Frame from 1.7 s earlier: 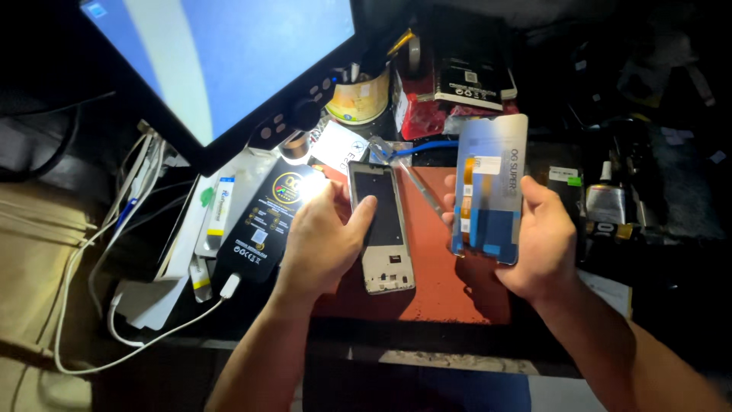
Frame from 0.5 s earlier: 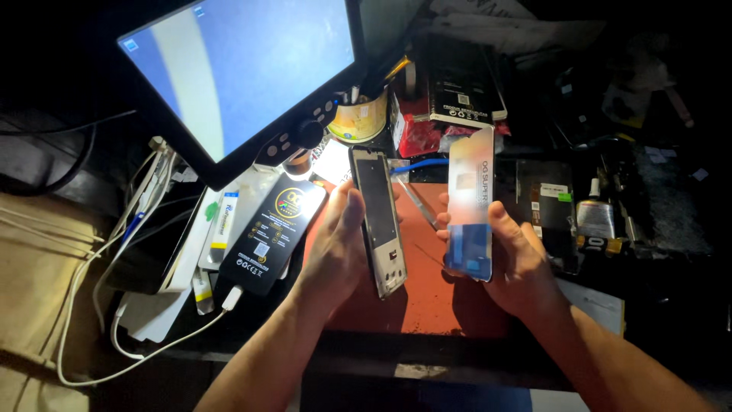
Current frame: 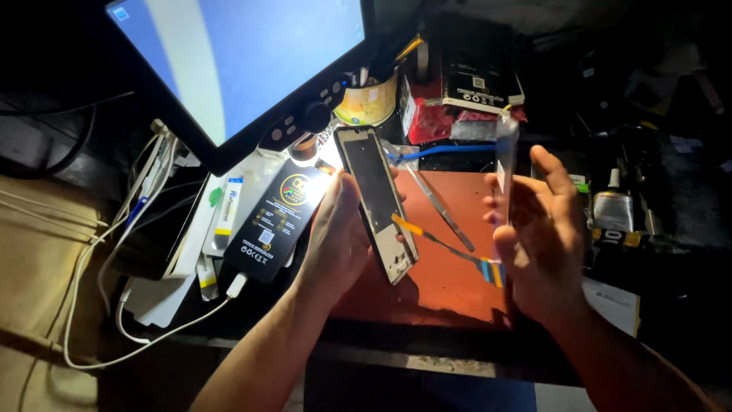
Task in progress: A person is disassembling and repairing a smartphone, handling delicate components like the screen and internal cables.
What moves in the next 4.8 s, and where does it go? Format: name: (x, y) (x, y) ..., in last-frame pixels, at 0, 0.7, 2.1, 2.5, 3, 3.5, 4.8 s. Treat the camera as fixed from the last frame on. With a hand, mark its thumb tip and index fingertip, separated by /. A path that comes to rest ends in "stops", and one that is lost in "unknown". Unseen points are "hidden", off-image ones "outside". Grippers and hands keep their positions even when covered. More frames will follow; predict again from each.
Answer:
smartphone chassis without screen: (375, 205) (405, 198) (379, 209) stops
replacement screen with orange flex cable: (506, 197) (506, 184) (448, 149) (454, 150) (451, 147) (451, 147) (486, 183)
left hand: (345, 178)/(386, 170) (436, 213)/(389, 157) (439, 215)/(430, 204) (445, 217)/(435, 198) (443, 221)/(436, 191) (441, 220)/(434, 193) (460, 243)/(460, 211)
right hand: (507, 229)/(528, 157) (519, 196)/(531, 213) (439, 232)/(442, 209) (448, 220)/(452, 218) (449, 221)/(451, 210) (450, 222)/(448, 210) (457, 226)/(461, 195)

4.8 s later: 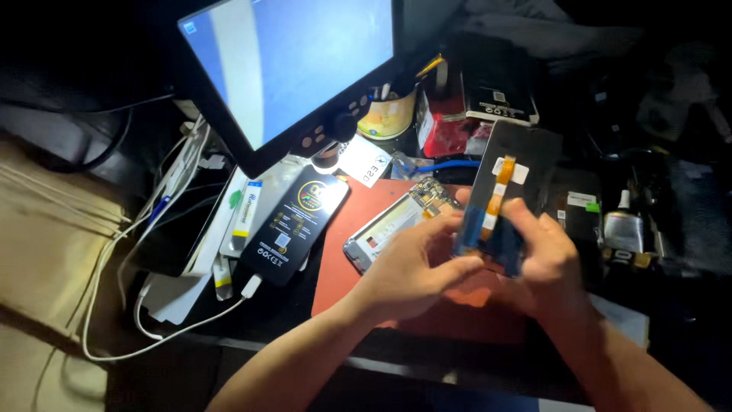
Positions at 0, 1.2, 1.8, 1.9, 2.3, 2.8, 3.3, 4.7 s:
smartphone chassis without screen: (398, 224) (422, 192) (411, 196) (406, 196) (420, 208) (425, 221) (399, 204) (430, 204)
replacement screen with orange flex cable: (507, 197) (517, 204) (520, 217) (529, 198) (491, 225) (483, 228) stops
left hand: (477, 254)/(477, 223) (411, 191)/(421, 156) (402, 191)/(420, 160) (397, 190)/(414, 160) (414, 187)/(410, 161) (423, 184)/(401, 160) (407, 200)/(409, 174) (391, 177)/(399, 171)
right hand: (476, 238)/(479, 208) (501, 243)/(533, 173) (515, 219)/(521, 183) (535, 218)/(531, 193) (491, 227)/(492, 201) (447, 273)/(461, 220) (398, 251)/(407, 216) (445, 250)/(427, 249)

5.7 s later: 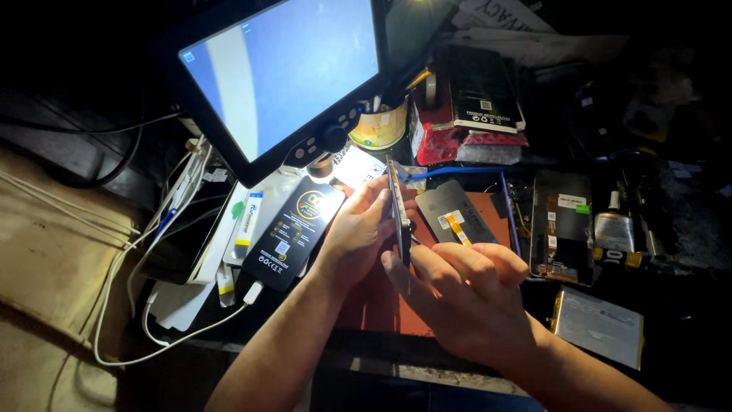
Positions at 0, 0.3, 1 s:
smartphone chassis without screen: (400, 214) (401, 213) (424, 202)
left hand: (389, 185)/(401, 179) (388, 187)/(401, 180) (384, 192)/(372, 170)
right hand: (415, 281)/(387, 262) (417, 284)/(386, 261) (486, 228)/(472, 222)

